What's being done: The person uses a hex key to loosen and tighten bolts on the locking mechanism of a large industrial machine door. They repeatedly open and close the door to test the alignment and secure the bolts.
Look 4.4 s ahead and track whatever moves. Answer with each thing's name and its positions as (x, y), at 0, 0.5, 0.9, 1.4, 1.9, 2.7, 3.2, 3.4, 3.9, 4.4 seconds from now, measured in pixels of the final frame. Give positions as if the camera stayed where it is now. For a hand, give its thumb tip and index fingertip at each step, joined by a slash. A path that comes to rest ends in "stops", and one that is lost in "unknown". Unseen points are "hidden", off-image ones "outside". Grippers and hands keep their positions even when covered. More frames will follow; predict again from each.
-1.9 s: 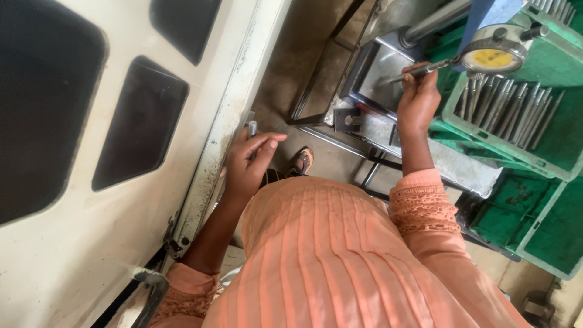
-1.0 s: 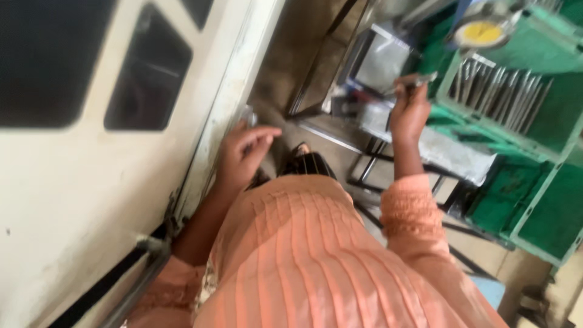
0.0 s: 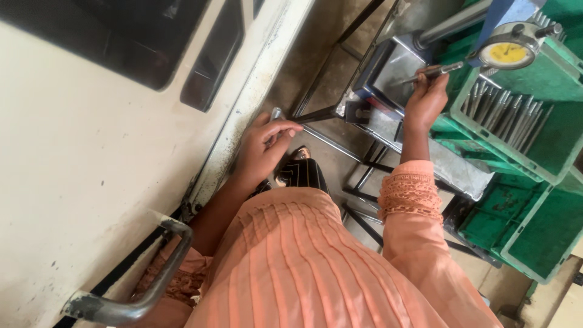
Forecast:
machined steel rod: (432, 73) (433, 70) (432, 71) (433, 71) (432, 70) (430, 70) (422, 73) (401, 101) (308, 137) (328, 156)
machined steel rod: (274, 125) (274, 124) (275, 125) (277, 126) (276, 127) (275, 128) (277, 135) (286, 150) (319, 138) (374, 158)
left hand: (293, 134)/(299, 128) (294, 133)/(299, 127) (295, 134)/(300, 129) (296, 135)/(302, 130) (295, 135)/(301, 130) (294, 137)/(300, 131) (294, 136)/(293, 113) (290, 117)/(292, 111) (296, 110)/(301, 127) (350, 182)/(362, 172)
right hand: (423, 75)/(426, 71) (423, 73)/(427, 68) (422, 74)/(427, 69) (422, 74)/(425, 69) (421, 74)/(425, 69) (420, 73)/(423, 69) (411, 75)/(416, 72) (394, 104)/(394, 96) (333, 159)/(340, 142) (381, 158)/(378, 145)

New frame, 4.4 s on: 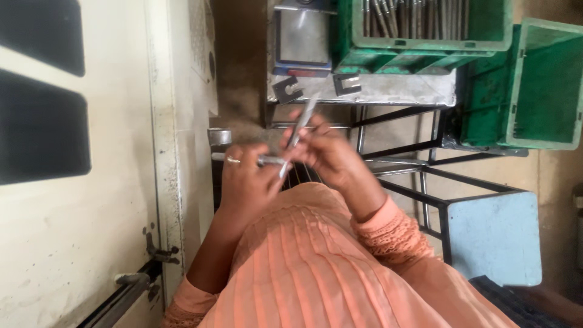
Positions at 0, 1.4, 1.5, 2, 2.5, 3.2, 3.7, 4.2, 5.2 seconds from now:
machined steel rod: (248, 159) (199, 180) (192, 181) (173, 181) (182, 183) stops
machined steel rod: (298, 134) (313, 38) (304, 29) (306, 33) (305, 28) (306, 18) stops
left hand: (284, 170)/(287, 156) (215, 167)/(222, 162) (211, 172)/(219, 167) (194, 174)/(201, 169) (206, 178)/(213, 174) stops
right hand: (303, 131)/(295, 120) (305, 46)/(311, 33) (299, 38)/(304, 27) (300, 41)/(304, 28) (300, 37)/(301, 27) (302, 28)/(303, 20) stops

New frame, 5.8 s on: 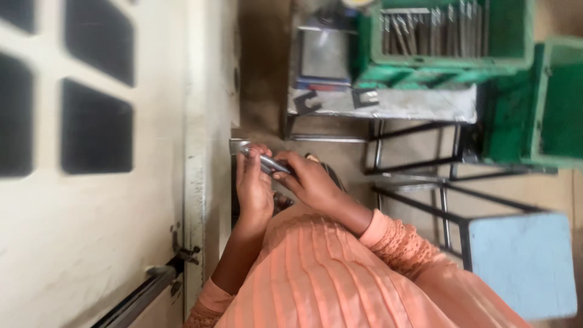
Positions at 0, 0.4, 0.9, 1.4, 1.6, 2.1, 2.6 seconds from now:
machined steel rod: (262, 165) (338, 181) (381, 115) (384, 118) (386, 117) (389, 126) (393, 130)
machined steel rod: (271, 163) (347, 188) (391, 113) (402, 104) (407, 98) (419, 100) (429, 104)
black C-shaped snap gauge: (307, 102) (307, 102) (316, 105) (291, 126) (325, 131) (407, 129) (409, 131)
left hand: (253, 152)/(258, 150) (349, 188)/(351, 172) (312, 144)/(310, 118) (293, 134)/(291, 122) (331, 133)/(324, 125) (425, 158)/(407, 102) (427, 158)/(408, 103)
right hand: (279, 175)/(280, 158) (335, 165)/(318, 165) (385, 134)/(374, 139) (401, 121)/(391, 132) (405, 117)/(399, 126) (412, 120)/(412, 119) (416, 121)/(415, 118)

